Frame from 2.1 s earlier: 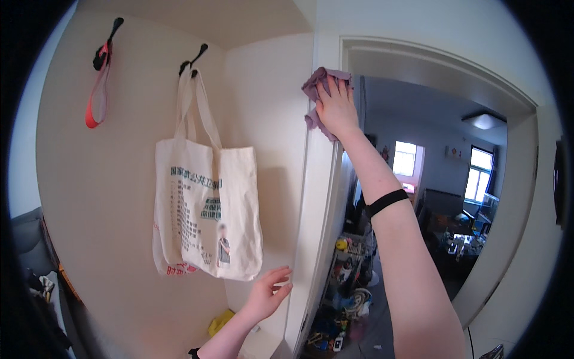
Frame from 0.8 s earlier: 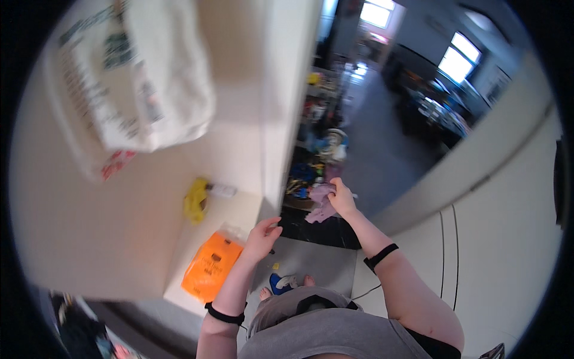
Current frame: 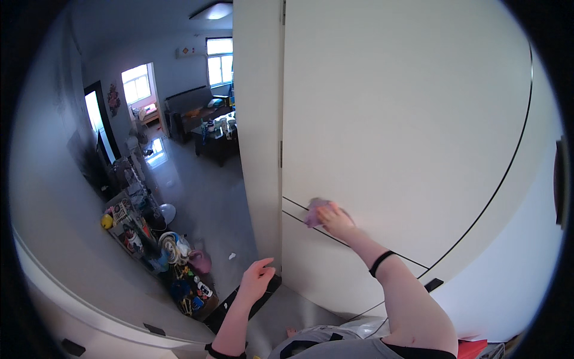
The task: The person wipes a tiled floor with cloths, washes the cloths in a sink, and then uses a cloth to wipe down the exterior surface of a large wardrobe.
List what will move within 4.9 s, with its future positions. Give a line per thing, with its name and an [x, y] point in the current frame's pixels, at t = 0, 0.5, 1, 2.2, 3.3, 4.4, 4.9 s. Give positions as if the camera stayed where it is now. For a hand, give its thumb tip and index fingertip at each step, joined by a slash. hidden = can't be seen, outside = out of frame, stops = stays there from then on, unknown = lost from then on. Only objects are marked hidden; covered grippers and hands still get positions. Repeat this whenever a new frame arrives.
purple cleaning cloth: [317, 212] [316, 119] [289, 42] outside [505, 149] [484, 193] [439, 253]
left hand: [274, 270]/[272, 260] [295, 207]/[292, 197] [284, 166]/[280, 154] [311, 132]/[313, 116] [389, 188]/[399, 173] [411, 197]/[423, 184] [348, 214]/[360, 203]
right hand: [327, 224]/[320, 210] [317, 138]/[312, 122] [288, 54]/[284, 42] outside [493, 137]/[500, 138] [486, 186]/[488, 189] [441, 245]/[451, 248]

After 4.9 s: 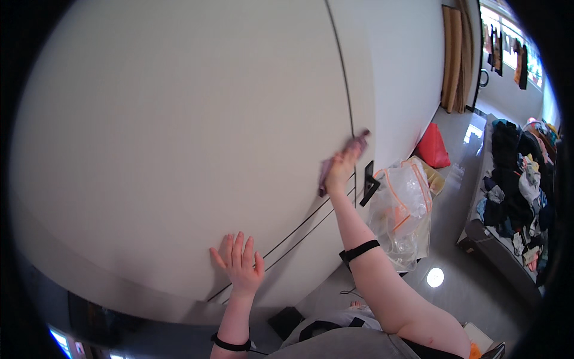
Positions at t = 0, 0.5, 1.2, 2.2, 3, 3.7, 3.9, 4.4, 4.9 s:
purple cleaning cloth: [343, 159] [224, 163] [288, 231] [328, 205] [333, 205] [265, 293] [243, 310] [133, 270] [192, 287]
left hand: [257, 252]/[251, 236] [235, 284]/[224, 272] [215, 303]/[200, 296] [233, 285]/[233, 275] [230, 286]/[231, 275] [246, 308]/[230, 291] [244, 318]/[224, 293] [152, 282]/[134, 269] [193, 295]/[185, 287]
right hand: [337, 154]/[346, 144] [202, 188]/[215, 175] [289, 219]/[289, 216] [316, 201]/[321, 196] [329, 198]/[336, 193] [267, 281]/[256, 277] [248, 295]/[230, 296] [242, 300]/[238, 296] [237, 302]/[233, 299]

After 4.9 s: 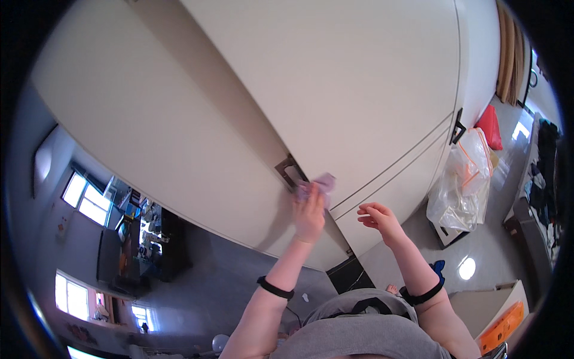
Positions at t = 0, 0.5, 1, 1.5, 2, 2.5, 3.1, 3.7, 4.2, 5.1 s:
purple cleaning cloth: [317, 188] [303, 200] [229, 185] [302, 246] [274, 232] [305, 231] [319, 244] [343, 252] [344, 249] [354, 227]
left hand: [313, 201]/[312, 188] [302, 212]/[301, 197] [253, 189]/[228, 177] [300, 253]/[306, 243] [266, 243]/[267, 226] [274, 251]/[272, 238] [292, 244]/[294, 238] [321, 246]/[332, 245] [321, 242]/[321, 238] [315, 235]/[318, 231]
right hand: [367, 206]/[359, 207] [348, 216]/[341, 217] [346, 223]/[340, 225] [327, 254]/[323, 256] [275, 246]/[278, 229] [283, 238]/[292, 222] [323, 242]/[321, 234] [357, 247]/[343, 243] [368, 247]/[361, 246] [348, 222]/[355, 220]

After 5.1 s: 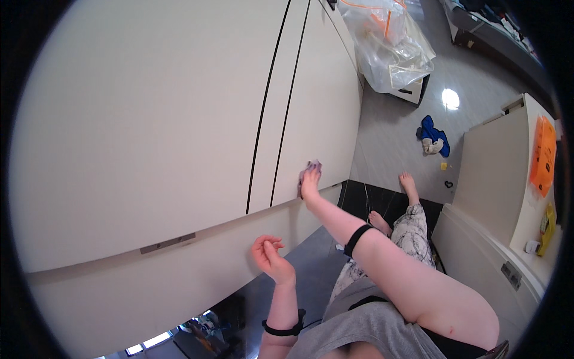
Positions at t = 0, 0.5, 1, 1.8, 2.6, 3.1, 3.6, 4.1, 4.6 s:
purple cleaning cloth: [309, 176] [217, 104] [296, 68] [324, 70] outside outside outside outside outside
left hand: [266, 244]/[264, 237] [275, 209]/[272, 200] [286, 165]/[281, 155] [311, 127]/[302, 116] [306, 59]/[301, 49] [310, 37]/[306, 29] [311, 26]/[306, 19] [310, 27]/[306, 20] [315, 32]/[309, 26]
right hand: [300, 178]/[305, 168] [218, 122]/[217, 85] [281, 69]/[291, 56] [309, 65]/[314, 63] outside outside outside outside [318, 1]/outside

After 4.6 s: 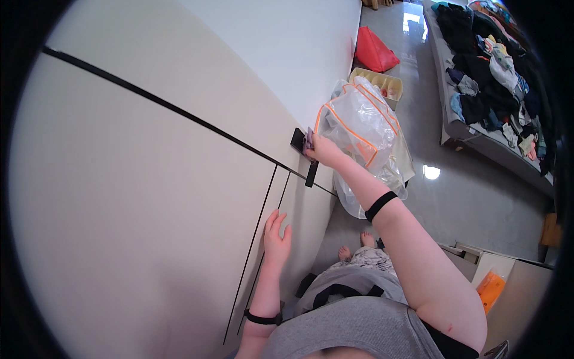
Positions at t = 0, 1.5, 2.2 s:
purple cleaning cloth: [309, 144] [322, 185] [305, 237]
left hand: [289, 227]/[285, 215] [291, 247]/[287, 238] [286, 289]/[282, 281]
right hand: [308, 151]/[314, 139] [319, 189]/[320, 185] [316, 238]/[310, 228]

